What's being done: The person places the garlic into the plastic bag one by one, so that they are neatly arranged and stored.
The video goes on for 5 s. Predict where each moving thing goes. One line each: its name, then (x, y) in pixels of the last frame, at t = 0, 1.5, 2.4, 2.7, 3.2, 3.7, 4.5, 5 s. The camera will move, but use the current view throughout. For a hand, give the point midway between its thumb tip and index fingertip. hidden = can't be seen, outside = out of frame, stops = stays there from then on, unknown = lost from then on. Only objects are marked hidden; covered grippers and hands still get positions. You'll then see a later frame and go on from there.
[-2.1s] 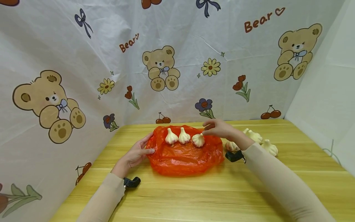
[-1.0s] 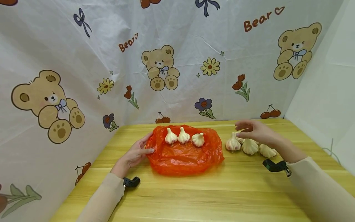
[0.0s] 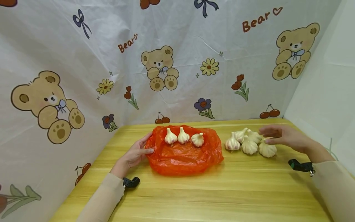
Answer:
white garlic bulb: (267, 149) (268, 149) (267, 144) (264, 141) (249, 134) (236, 130) (204, 122) (188, 122)
right hand: (266, 137) (270, 148) (270, 143) (267, 140) (252, 135) (238, 131) (206, 125) (189, 124)

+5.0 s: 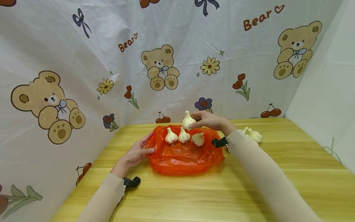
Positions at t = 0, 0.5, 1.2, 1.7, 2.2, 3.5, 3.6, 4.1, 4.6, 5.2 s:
white garlic bulb: (188, 122) (175, 129) (171, 141) (171, 147) stops
right hand: (189, 124) (178, 131) (172, 141) (172, 147) (173, 147) (177, 141) (178, 140) (185, 140) (197, 140) (219, 139)

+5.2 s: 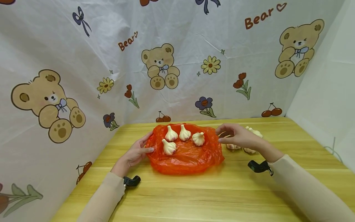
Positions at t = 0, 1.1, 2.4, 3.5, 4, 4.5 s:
white garlic bulb: (250, 149) (250, 149) (250, 148) (247, 140) (239, 137) (225, 135)
right hand: (220, 138) (250, 135) (252, 148) (249, 138) (240, 136) (226, 135)

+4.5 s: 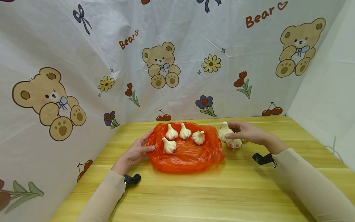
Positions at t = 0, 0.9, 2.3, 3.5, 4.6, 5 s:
white garlic bulb: (225, 133) (200, 129) (182, 140) (182, 145) stops
right hand: (226, 133) (202, 131) (183, 140) (184, 142) (199, 133) (210, 131)

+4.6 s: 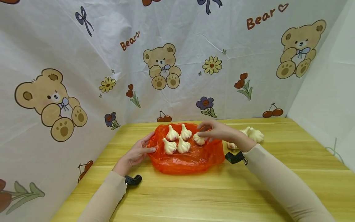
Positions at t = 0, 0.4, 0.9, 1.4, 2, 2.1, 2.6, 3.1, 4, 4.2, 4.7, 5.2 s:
white garlic bulb: (232, 146) (232, 146) (232, 146) (232, 146) (233, 143) (233, 143) (231, 143) (230, 144) (231, 138) (232, 136) (229, 130) (220, 128)
right hand: (200, 134) (211, 132) (229, 129) (241, 131) (237, 138) (236, 139) (233, 144) (232, 143) (233, 137) (232, 134) (230, 130) (221, 128)

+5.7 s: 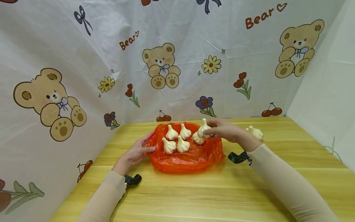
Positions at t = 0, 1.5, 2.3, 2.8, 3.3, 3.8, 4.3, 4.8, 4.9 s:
white garlic bulb: (204, 130) (194, 142) (196, 146) stops
right hand: (204, 130) (195, 141) (198, 143) (202, 137) (216, 128) (229, 124) (242, 121) (254, 121) (255, 121)

